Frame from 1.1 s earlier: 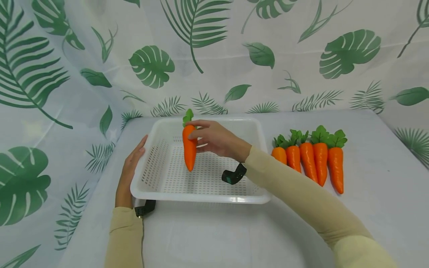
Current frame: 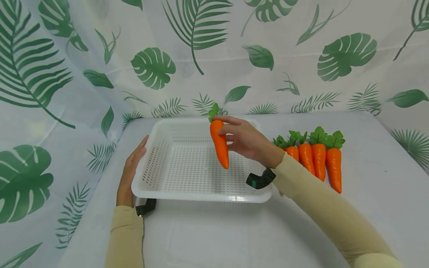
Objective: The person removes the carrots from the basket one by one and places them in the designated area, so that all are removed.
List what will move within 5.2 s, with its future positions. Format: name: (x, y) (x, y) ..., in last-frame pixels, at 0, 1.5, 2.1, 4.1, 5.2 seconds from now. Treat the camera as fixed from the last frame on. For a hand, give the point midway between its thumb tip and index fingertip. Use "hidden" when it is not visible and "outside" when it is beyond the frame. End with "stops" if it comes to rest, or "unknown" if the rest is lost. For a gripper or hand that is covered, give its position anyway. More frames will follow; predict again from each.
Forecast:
orange toy carrot with green leaves: (219, 141) (265, 144) (288, 147) hidden (351, 170)
right hand: (223, 124) (268, 126) (292, 129) unknown

